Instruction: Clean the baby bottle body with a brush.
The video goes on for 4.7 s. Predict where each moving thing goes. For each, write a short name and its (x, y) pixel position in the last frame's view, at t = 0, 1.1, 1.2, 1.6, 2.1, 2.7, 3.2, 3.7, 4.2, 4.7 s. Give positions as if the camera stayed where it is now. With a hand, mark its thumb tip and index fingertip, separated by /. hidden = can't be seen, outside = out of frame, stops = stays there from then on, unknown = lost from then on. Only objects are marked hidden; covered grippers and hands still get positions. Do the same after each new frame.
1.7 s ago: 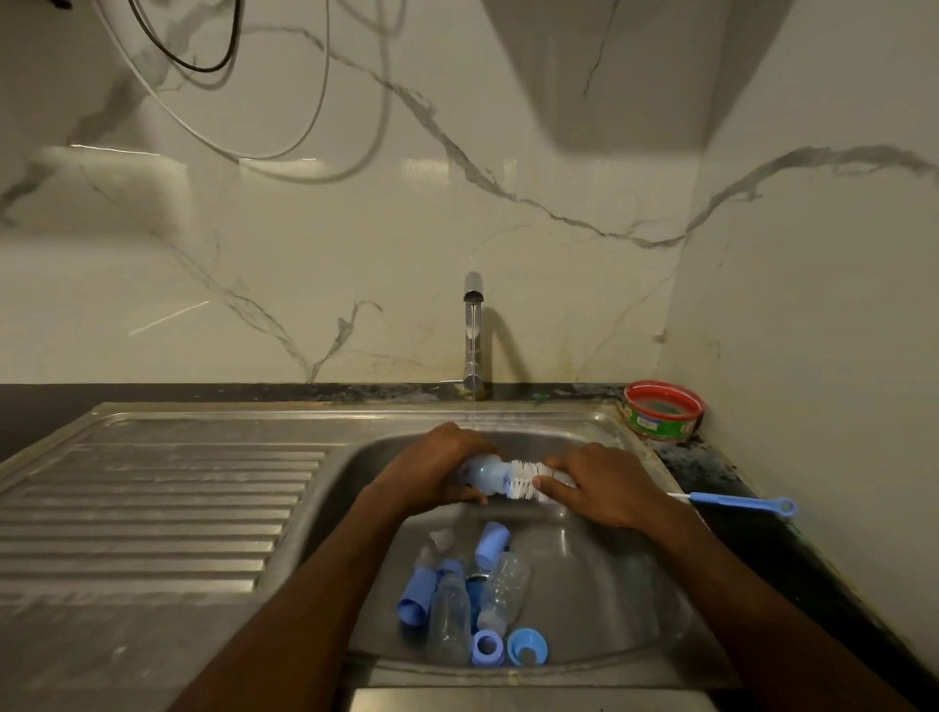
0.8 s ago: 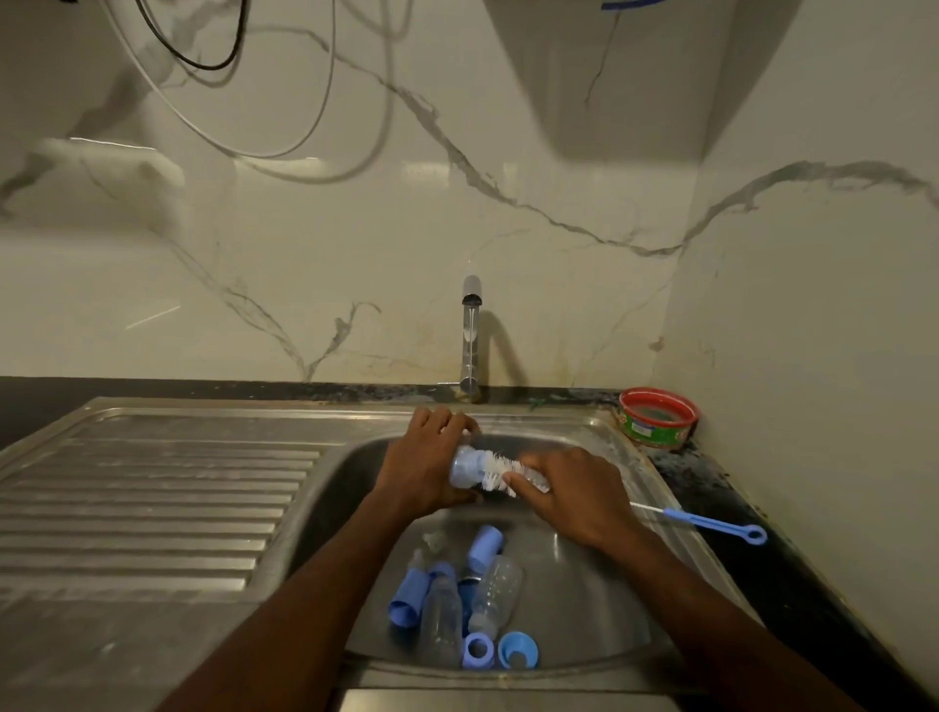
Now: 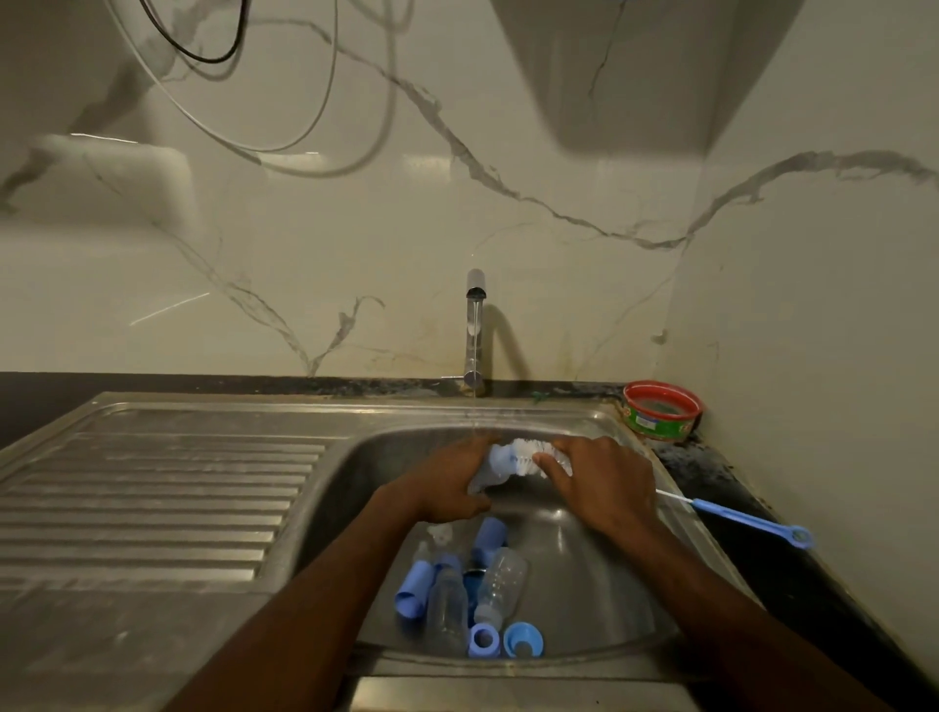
blue and white bottle brush: (656, 492) (633, 504) (637, 508) (650, 492) (635, 503) (634, 502) (630, 500) (644, 502) (644, 501) (653, 500)
short clear baby bottle with print: (489, 468) (473, 463) (473, 463) (483, 469) (476, 463) (477, 462) (471, 469) (475, 446) (486, 451) (490, 458)
left hand: (494, 497)/(501, 438) (476, 472)/(485, 398) (479, 480)/(489, 413) (488, 481)/(489, 442) (493, 484)/(500, 415) (498, 496)/(491, 414) (493, 497)/(488, 417) (471, 462)/(481, 419) (492, 463)/(493, 422) (498, 486)/(501, 422)
right hand: (537, 448)/(555, 442) (523, 477)/(525, 483) (520, 477)/(522, 485) (518, 469)/(526, 466) (514, 469)/(513, 465) (516, 443)/(527, 463) (509, 471)/(509, 453) (518, 457)/(523, 452) (520, 456)/(528, 465) (543, 449)/(553, 462)

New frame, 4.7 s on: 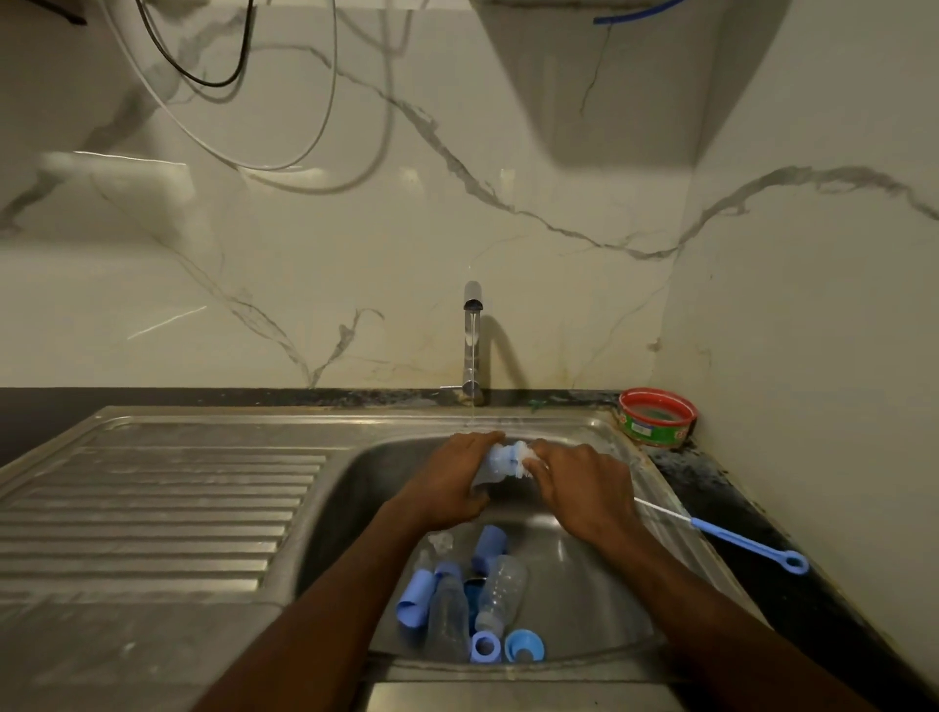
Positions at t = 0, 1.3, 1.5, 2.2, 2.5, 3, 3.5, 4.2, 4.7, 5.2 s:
blue and white bottle brush: (648, 505) (685, 503) (687, 505) (680, 492) (705, 488) (675, 504) (654, 518) (652, 529) stops
short clear baby bottle with print: (489, 467) (479, 480) (478, 482) (476, 493) (437, 502) (454, 472) (470, 442) (476, 437) (476, 444) (472, 464)
left hand: (497, 494)/(499, 431) (491, 489)/(501, 447) (490, 494)/(500, 448) (487, 506)/(494, 464) (426, 509)/(446, 471) (446, 509)/(461, 472) (490, 453)/(466, 426) (487, 444)/(463, 425) (487, 449)/(465, 432) (485, 461)/(464, 448)
right hand: (540, 457)/(551, 469) (549, 474)/(561, 458) (547, 476)/(561, 460) (546, 479)/(548, 463) (565, 478)/(571, 465) (556, 499)/(559, 489) (534, 515)/(541, 493) (531, 527)/(536, 507) (528, 522)/(536, 503) (527, 524)/(537, 515)

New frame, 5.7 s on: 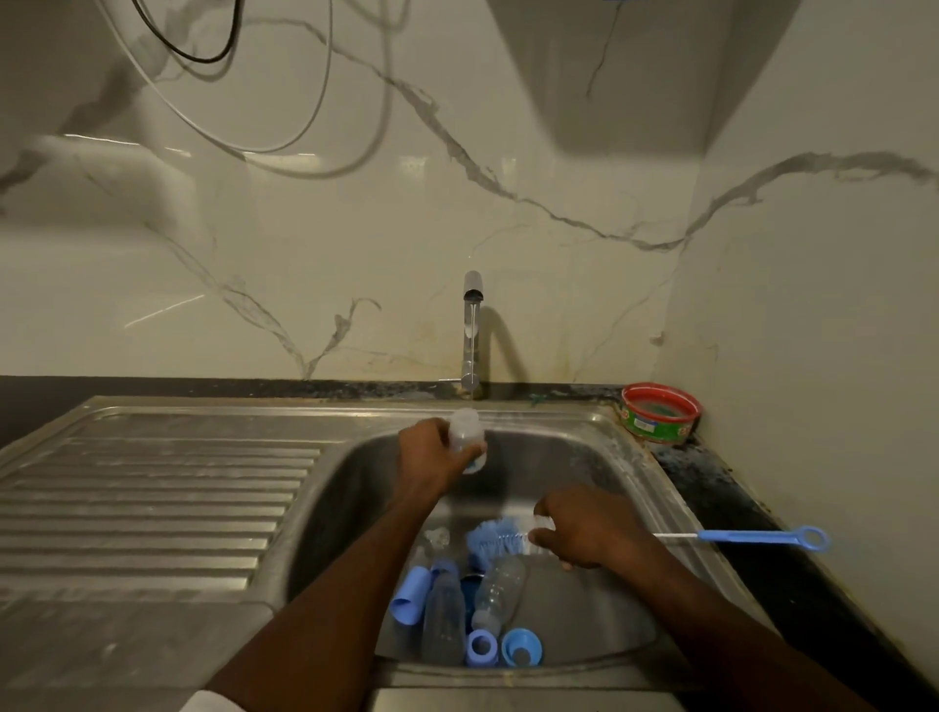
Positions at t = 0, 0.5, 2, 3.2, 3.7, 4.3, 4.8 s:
right hand: (527, 521)/(534, 510) (528, 517)/(538, 504) (534, 521)/(545, 522) (531, 533)/(540, 529) (529, 537)/(544, 539) stops

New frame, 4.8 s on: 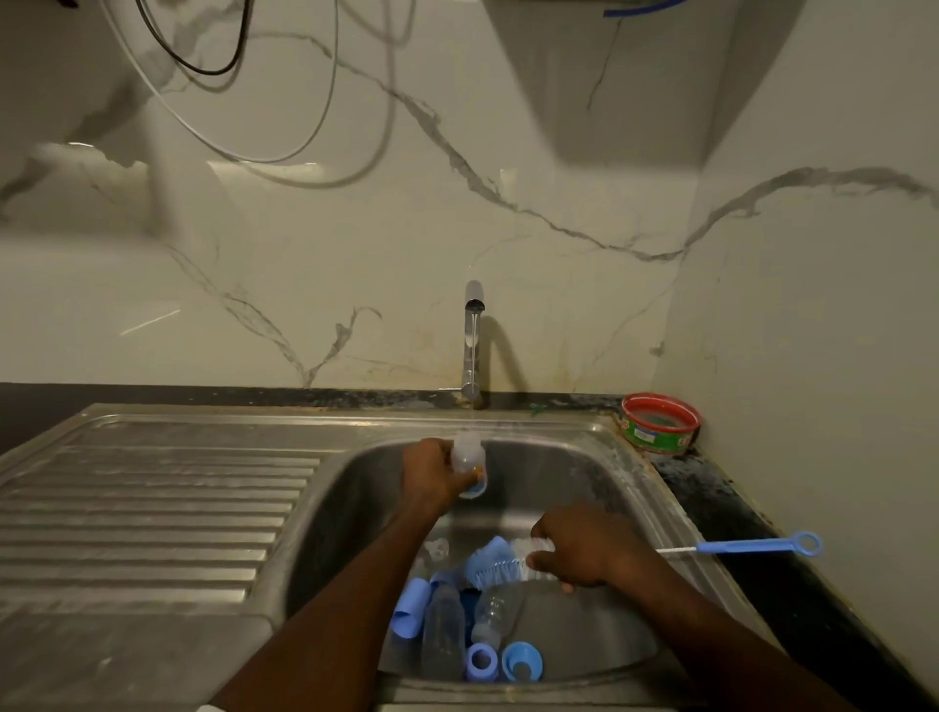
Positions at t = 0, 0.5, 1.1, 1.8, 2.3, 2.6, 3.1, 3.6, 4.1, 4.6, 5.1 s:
blue and white bottle brush: (654, 551) (656, 549) (657, 549) (661, 543) (664, 542) (655, 545) (647, 543) (634, 554) (630, 553) (406, 518) (121, 545)
short clear baby bottle with print: (468, 464) (471, 442) (471, 446) (461, 456) (446, 473) (448, 474) (434, 480) (421, 512) (404, 492) (183, 443) outside
left hand: (477, 468)/(459, 445) (478, 463)/(457, 438) (478, 468)/(460, 445) (473, 459)/(452, 423) (462, 486)/(433, 453) (465, 486)/(437, 449) (454, 501)/(427, 465) (436, 536)/(404, 500) (424, 524)/(391, 483) (194, 470)/(138, 437) outside
right hand: (526, 551)/(539, 551) (528, 549)/(543, 547) (529, 549)/(543, 549) (537, 534)/(544, 523) (551, 521)/(557, 500) (545, 515)/(553, 498) (537, 510)/(544, 495) (538, 521)/(540, 509) (520, 512)/(526, 498) (285, 464)/(303, 452) outside

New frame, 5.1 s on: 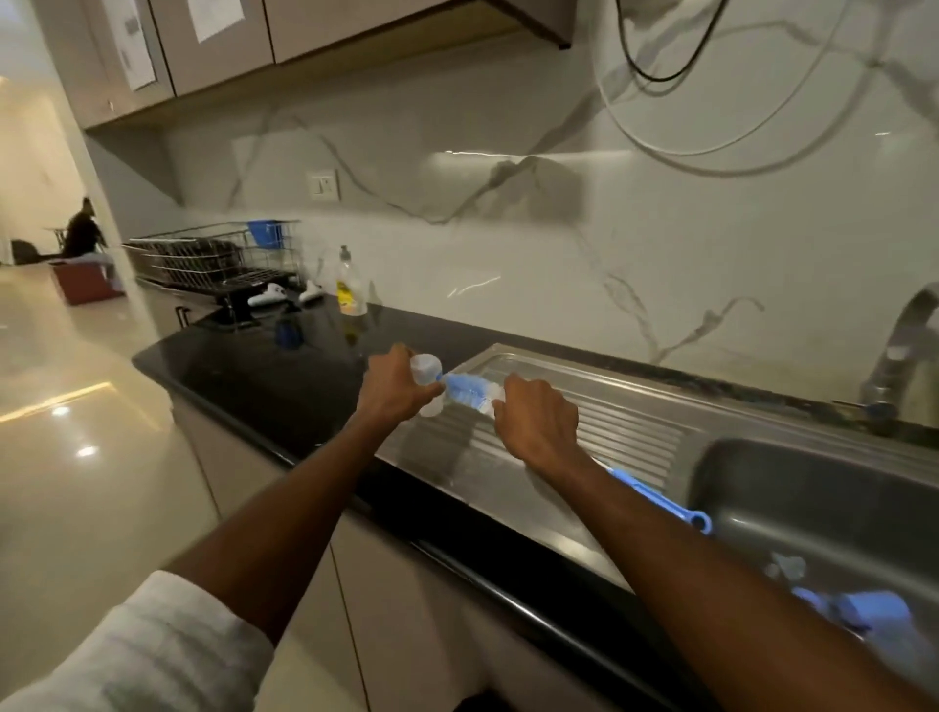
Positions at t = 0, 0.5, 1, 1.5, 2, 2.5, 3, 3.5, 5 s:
blue and white bottle brush: (577, 448) (612, 464) (652, 475) (894, 557) outside outside outside outside outside
slim clear baby bottle: (835, 644) (835, 644) (835, 644) (835, 644) (835, 644) (814, 645) (888, 479) (904, 456) (898, 466)
left hand: (447, 384)/(410, 360) (446, 399)/(415, 372) (475, 371)/(423, 325) (730, 463)/(684, 393) (845, 609)/(805, 587) (843, 649)/(801, 595) (896, 487)/(864, 455) (909, 460)/(875, 427) (886, 445)/(916, 491)
right hand: (500, 402)/(509, 391) (526, 407)/(539, 404) (561, 415)/(576, 411) (765, 454)/(781, 446) outside outside outside outside outside

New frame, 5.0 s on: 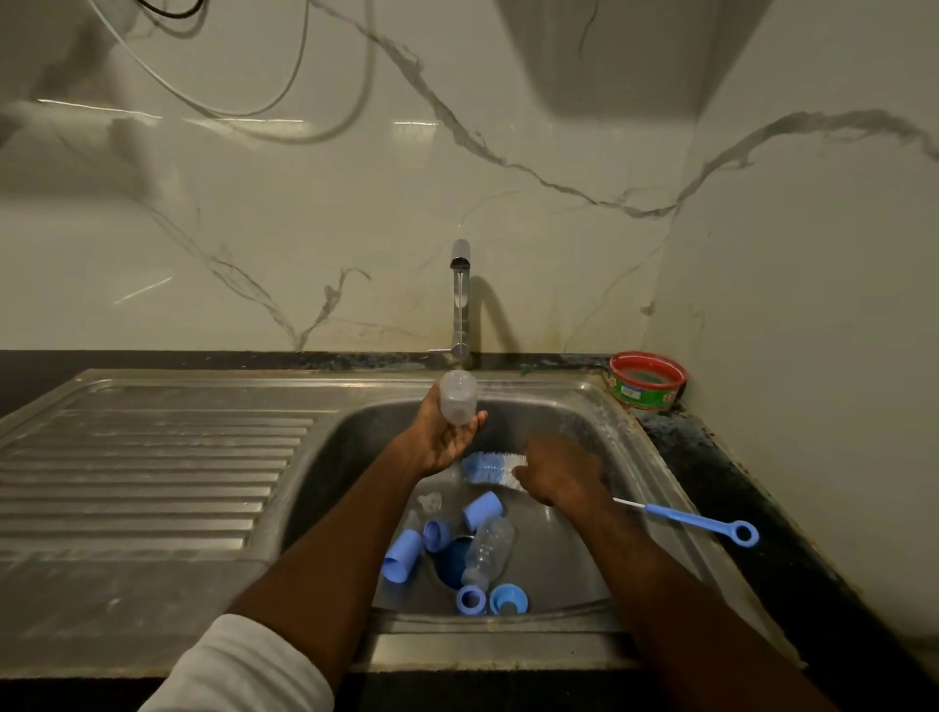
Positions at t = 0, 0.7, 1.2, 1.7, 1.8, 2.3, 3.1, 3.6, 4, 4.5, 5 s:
blue and white bottle brush: (615, 499) (615, 502) (610, 503) (614, 498) (618, 490) (641, 467) (611, 478) (596, 473) stops
slim clear baby bottle: (458, 398) (457, 399) (463, 401) (462, 403) (459, 417) (453, 445) (461, 406) (465, 413) (451, 393) (457, 414) (461, 401)
left hand: (453, 382)/(482, 411) (477, 398)/(459, 375) (477, 400)/(458, 388) (478, 404)/(460, 384) (472, 432)/(459, 390) (451, 461)/(450, 420) (452, 386)/(453, 402) (483, 427)/(470, 417) (471, 413)/(445, 386) (471, 427)/(449, 407) (473, 419)/(458, 395)
right hand: (517, 460)/(530, 447) (515, 465)/(529, 451) (513, 465)/(525, 450) (516, 463)/(528, 449) (525, 460)/(535, 447) (552, 436)/(556, 431) (522, 407)/(539, 388) (515, 421)/(525, 402) (514, 398)/(524, 381) (509, 405)/(522, 383) (512, 407)/(518, 388)

